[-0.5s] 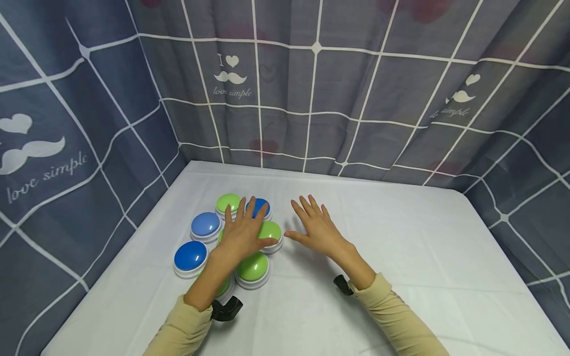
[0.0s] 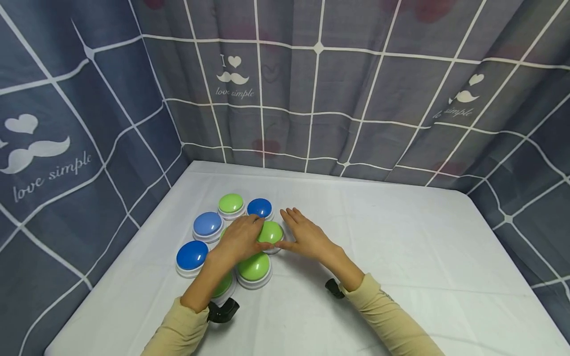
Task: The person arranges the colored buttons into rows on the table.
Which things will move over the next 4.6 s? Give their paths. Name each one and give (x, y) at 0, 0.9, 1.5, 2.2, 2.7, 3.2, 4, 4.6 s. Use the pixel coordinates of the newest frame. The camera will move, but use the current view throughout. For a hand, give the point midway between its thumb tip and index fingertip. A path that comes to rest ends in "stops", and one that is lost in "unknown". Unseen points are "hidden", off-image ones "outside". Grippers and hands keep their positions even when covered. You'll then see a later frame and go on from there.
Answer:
green button with white base: (270, 235) (270, 235) (277, 232) (297, 202) (293, 197) (290, 199) stops
left hand: (265, 235) (264, 241) (271, 238) (292, 206) (287, 200) (285, 203) (276, 199) (250, 263)
right hand: (276, 229) (271, 239) (279, 233) (300, 204) (294, 199) (293, 201) (290, 203) (267, 251)

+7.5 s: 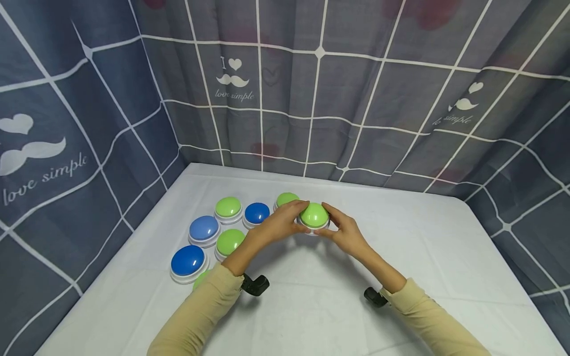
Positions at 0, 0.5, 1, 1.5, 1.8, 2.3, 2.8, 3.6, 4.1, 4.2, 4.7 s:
green button with white base: (313, 216) (319, 209) stops
left hand: (309, 218) (314, 210) (316, 211) (315, 213) (314, 213) (313, 211) (310, 201) (255, 210) (245, 223) (246, 222) (248, 214)
right hand: (318, 219) (322, 210) (323, 207) (324, 208) (323, 207) (322, 206) (318, 203) (268, 212) (263, 220) (262, 220) (259, 215)

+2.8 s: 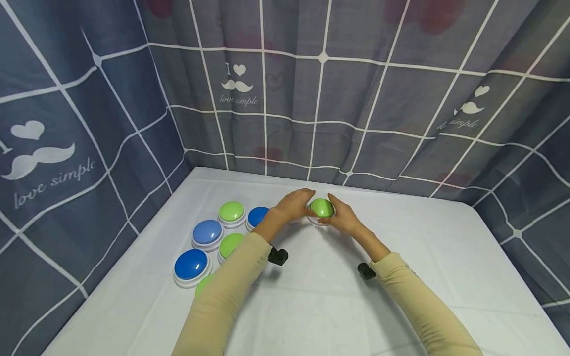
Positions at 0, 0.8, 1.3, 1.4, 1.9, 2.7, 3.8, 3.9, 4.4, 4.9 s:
dark blue button with white base: (259, 218) (259, 218) (260, 219) (260, 219) (260, 214) (299, 190) (348, 207) (350, 207) (351, 209) (351, 213)
left hand: (314, 204) (258, 214) (249, 226) (249, 226) (252, 217) (290, 193) (341, 210) (343, 211) (344, 214) (343, 219)
right hand: (322, 207) (271, 215) (266, 224) (265, 224) (263, 219) (304, 192) (356, 209) (357, 210) (359, 211) (359, 215)

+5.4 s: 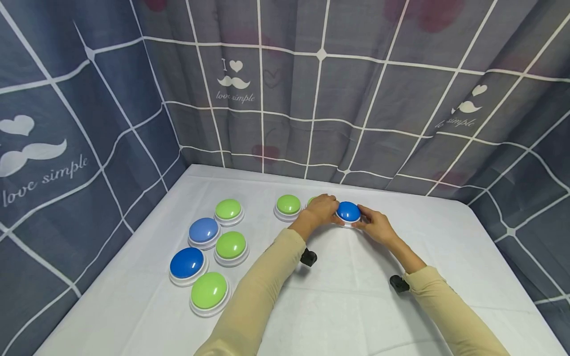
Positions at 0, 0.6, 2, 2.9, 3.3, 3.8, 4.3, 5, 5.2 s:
green button with white base: (231, 247) (231, 247) (231, 247) (230, 246) (230, 246) (247, 237) (284, 224) (345, 223) (358, 225)
left hand: (339, 219) (336, 209) (227, 240) (216, 262) (217, 260) (235, 246) (273, 231) (335, 228) (349, 228)
right hand: (355, 215) (350, 204) (254, 237) (235, 248) (234, 250) (251, 240) (290, 227) (352, 228) (365, 229)

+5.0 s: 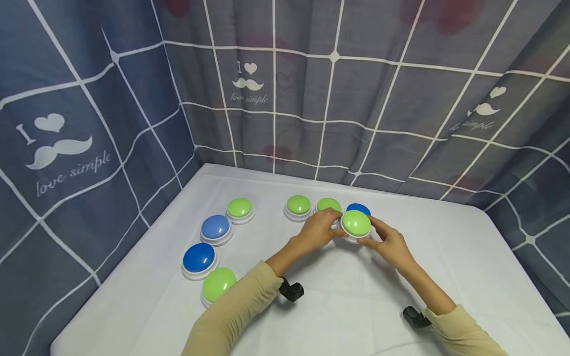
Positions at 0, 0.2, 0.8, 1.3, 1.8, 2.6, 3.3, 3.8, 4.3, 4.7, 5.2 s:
green button with white base: (355, 224) (369, 227) (390, 221) stops
green button with white base: (219, 287) (219, 287) (219, 287) (219, 287) (219, 287) (219, 287) (219, 287) (219, 287) (218, 285) (228, 276) (266, 242)
left hand: (345, 229) (359, 230) (379, 228) (379, 226) (379, 225) (349, 220) (230, 273) (206, 294) (210, 294) (218, 283) (256, 250)
right hand: (362, 229) (376, 231) (397, 227) (397, 224) (393, 226) (358, 208) (255, 255) (231, 284) (224, 287) (234, 275) (271, 245)

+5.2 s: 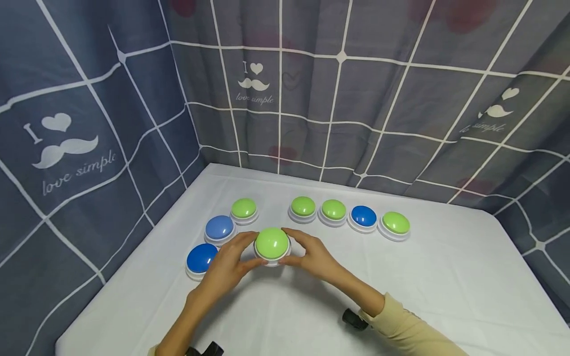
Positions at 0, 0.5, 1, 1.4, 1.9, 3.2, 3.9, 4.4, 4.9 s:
green button with white base: (272, 244) (301, 234) stops
dark blue button with white base: (202, 260) (202, 260) (202, 260) (202, 260) (202, 260) (202, 260) (245, 239) (309, 234) (341, 238)
left hand: (261, 252) (293, 239) (294, 236) (293, 238) (287, 233) (190, 269) (233, 247) (299, 240) (333, 240)
right hand: (276, 247) (304, 238) (306, 237) (306, 239) (305, 234) (207, 266) (251, 242) (315, 238) (349, 242)

